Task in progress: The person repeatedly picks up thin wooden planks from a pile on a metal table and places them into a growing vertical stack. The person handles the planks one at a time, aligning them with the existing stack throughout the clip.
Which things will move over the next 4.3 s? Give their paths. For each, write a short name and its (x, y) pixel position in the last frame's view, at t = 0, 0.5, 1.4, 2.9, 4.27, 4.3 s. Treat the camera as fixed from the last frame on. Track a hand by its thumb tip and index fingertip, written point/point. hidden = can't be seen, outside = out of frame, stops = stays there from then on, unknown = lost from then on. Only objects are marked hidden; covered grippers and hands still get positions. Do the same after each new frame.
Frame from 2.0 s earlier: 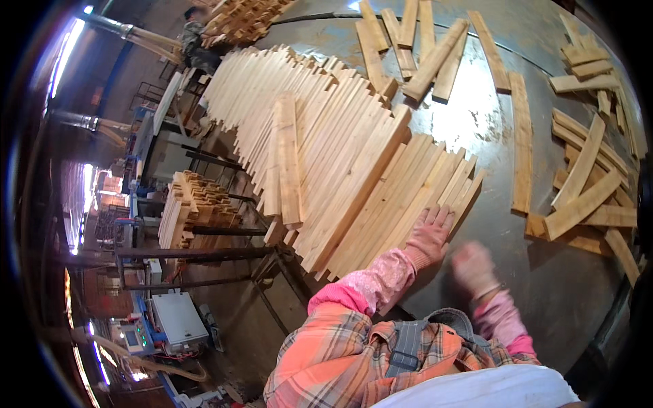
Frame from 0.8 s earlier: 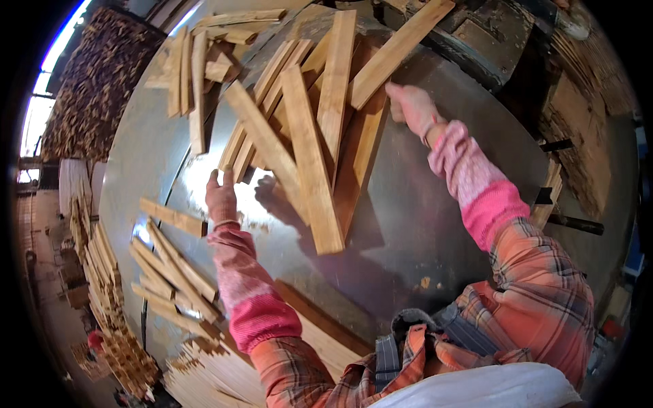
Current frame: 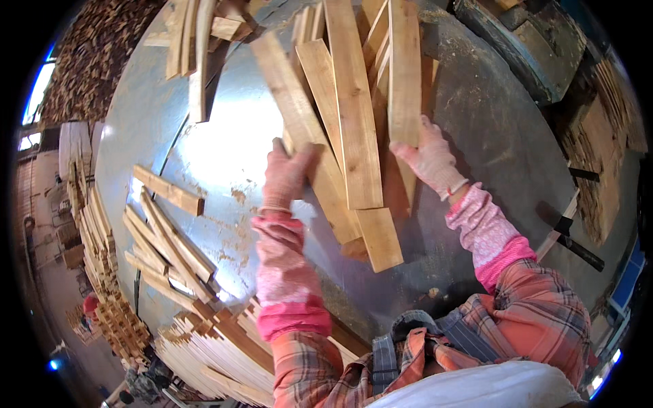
bundle of long wooden planks: (352, 128) (305, 220) (301, 245) (407, 241) (278, 343) (278, 346)
left hand: (306, 152)/(290, 149) (314, 259)/(304, 249) (319, 283)/(314, 282) (417, 267)/(392, 259) (265, 364)/(265, 352) (265, 365)/(265, 350)
right hand: (398, 145)/(416, 120) (343, 240)/(345, 210) (386, 302)/(382, 264) (430, 297)/(440, 280) (391, 302)/(391, 279) (387, 303)/(386, 281)

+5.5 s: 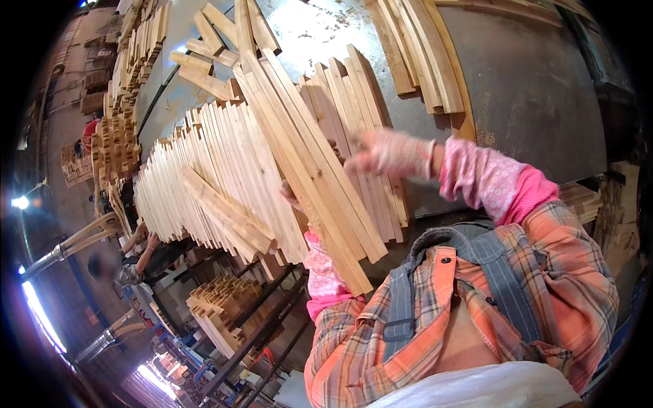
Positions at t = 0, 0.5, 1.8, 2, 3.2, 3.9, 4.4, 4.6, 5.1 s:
bundle of long wooden planks: (308, 168) (319, 171) (330, 129) (330, 129) (330, 129) (330, 129) hidden hidden hidden
bundle of pale wooden planks: (421, 51) (421, 51) (408, 29) (426, 56) (432, 108) (452, 98) (476, 106) (467, 155) (432, 138)
left hand: (278, 186)/(311, 141) (298, 177)/(306, 164) (414, 65)/(402, 72) (429, 92)/(417, 97) (411, 117)/(404, 114) (403, 149)/(384, 133) (402, 159)/(389, 132) (406, 160)/(391, 133) (399, 148)/(381, 127)
right hand: (347, 168)/(351, 141) (339, 204)/(340, 202) (435, 95)/(450, 71) (454, 118)/(458, 103) (444, 135)/(449, 87) (459, 121)/(459, 72) (504, 145)/(505, 96) (507, 205)/(510, 152) (450, 191)/(455, 149)

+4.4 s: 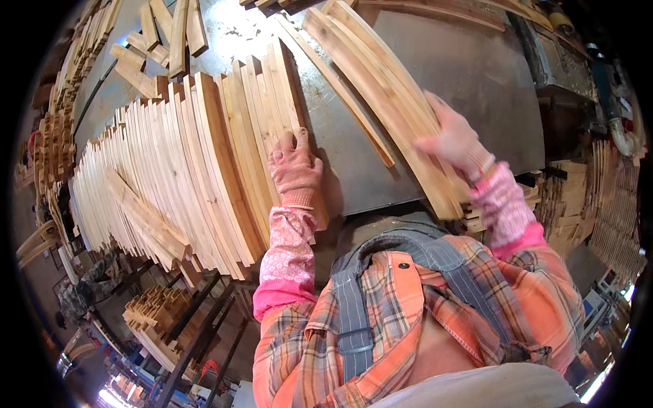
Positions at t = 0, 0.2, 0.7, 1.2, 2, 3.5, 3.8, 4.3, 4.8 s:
bundle of pale wooden planks: (393, 102) (379, 152) (344, 136) (310, 128) (310, 128) (310, 128) (310, 128) (310, 128) hidden
wide yellowish plank: (396, 92) (396, 92) (396, 92) (396, 92) (396, 92) (396, 92) (396, 92) (387, 81) (378, 43)
thin wooden plank: (342, 92) (342, 92) (342, 92) (362, 100) (359, 107) (128, 243) (119, 246) (166, 223) (168, 230)
small bunch of short planks: (148, 217) (148, 217) (148, 217) (148, 217) (148, 217) (146, 233) (142, 225) (149, 219) (153, 218)
left hand: (314, 159)/(301, 131) (318, 159)/(303, 132) (311, 147)/(295, 127) (324, 143)/(300, 116) (322, 151)/(327, 140) (166, 234)/(166, 237) (170, 239)/(163, 230) (170, 216)/(166, 222) (174, 217)/(168, 220)
right hand: (422, 141)/(426, 92) (425, 202)/(430, 149) (363, 190)/(370, 147) (397, 151)/(410, 135) (364, 162)/(383, 134) (190, 235)/(170, 215) (176, 247)/(168, 232) (370, 121)/(390, 87) (343, 157)/(344, 149)

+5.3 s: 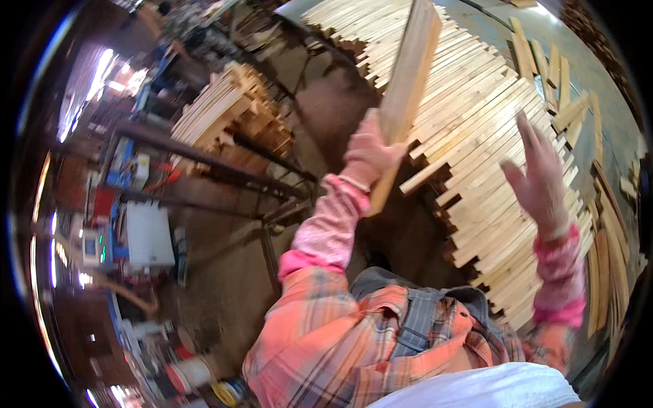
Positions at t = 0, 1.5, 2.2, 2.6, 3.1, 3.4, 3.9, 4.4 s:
small bunch of short planks: (403, 92) (214, 83) hidden hidden hidden hidden hidden hidden
row of aligned planks: (480, 133) (480, 133) (480, 133) (480, 133) (512, 123) (491, 104) (476, 88) (464, 88)
left hand: (398, 143)/(371, 111) (230, 137)/(230, 140) (295, 138)/(299, 129) (371, 210)/(378, 203) (430, 233)/(433, 235) (422, 244)/(423, 247) (416, 233)/(418, 236) (413, 226)/(416, 228)
right hand: (513, 158)/(521, 112) (205, 104)/(208, 102) (340, 59)/(356, 54) (549, 249)/(552, 264) (563, 235)/(568, 232) (568, 225)/(562, 219) (571, 204)/(558, 197) (568, 210)/(557, 199)

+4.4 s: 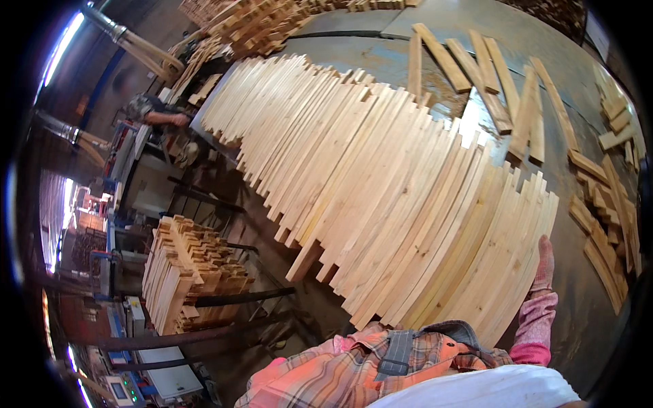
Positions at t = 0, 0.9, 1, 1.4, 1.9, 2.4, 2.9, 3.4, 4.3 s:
row of aligned planks: (377, 189) (369, 193) (367, 194) (368, 192) (357, 183) (366, 195) (393, 191) stops
short wooden plank: (415, 66) (415, 66) (415, 66) (415, 66) (415, 66) (415, 66) (415, 66) (411, 72) (397, 18)
left hand: (388, 325)/(391, 325) (386, 318)/(387, 311) (387, 317)/(389, 310) (404, 313)/(408, 313) (382, 307)/(387, 308) (370, 311)/(376, 316) (411, 193)/(401, 171) (403, 70)/(394, 68) (412, 36)/(404, 38)
right hand: (545, 237)/(529, 228) (532, 234)/(534, 248) (532, 235)/(533, 248) (536, 237)/(537, 249) (516, 235)/(522, 247) (508, 233)/(512, 247) (517, 253)/(514, 263) (519, 252)/(515, 258) (519, 250)/(516, 265)

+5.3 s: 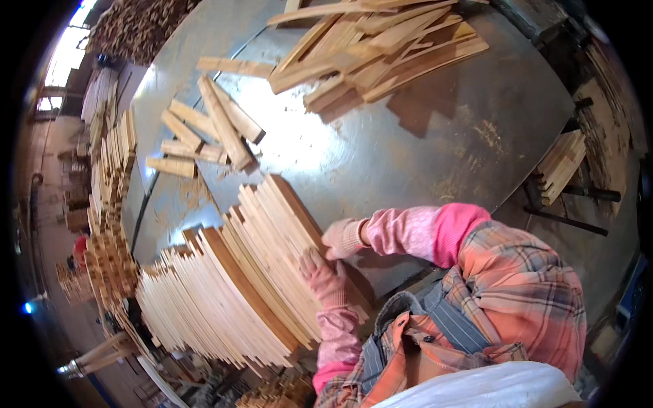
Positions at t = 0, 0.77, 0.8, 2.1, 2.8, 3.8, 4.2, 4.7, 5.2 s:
brown wooden planks: hidden (413, 30) (403, 34) (406, 96) (436, 155) (410, 174) (332, 242) stops
long wide wooden plank: hidden hidden hidden (427, 107) (437, 161) (440, 152) (438, 159) (472, 135) (456, 135)
knotty yellowish plank: hidden hidden hidden (424, 79) (424, 79) (424, 79) (424, 79) (417, 95) (447, 138)
left hand: (341, 259)/(315, 245) (375, 39)/(356, 43) (375, 43)/(357, 45) (395, 196)/(365, 184) (426, 163)/(421, 160) (398, 184)/(383, 180) (329, 247)/(309, 248) (407, 159)/(385, 147) (476, 219)/(454, 215)
right hand: (332, 249)/(338, 242) (414, 50)/(404, 51) (413, 47)/(402, 49) (434, 121)/(440, 97) (439, 188)/(436, 181) (445, 176)/(448, 154) (445, 171)/(441, 165) (476, 137)/(472, 132) (458, 145)/(454, 144)

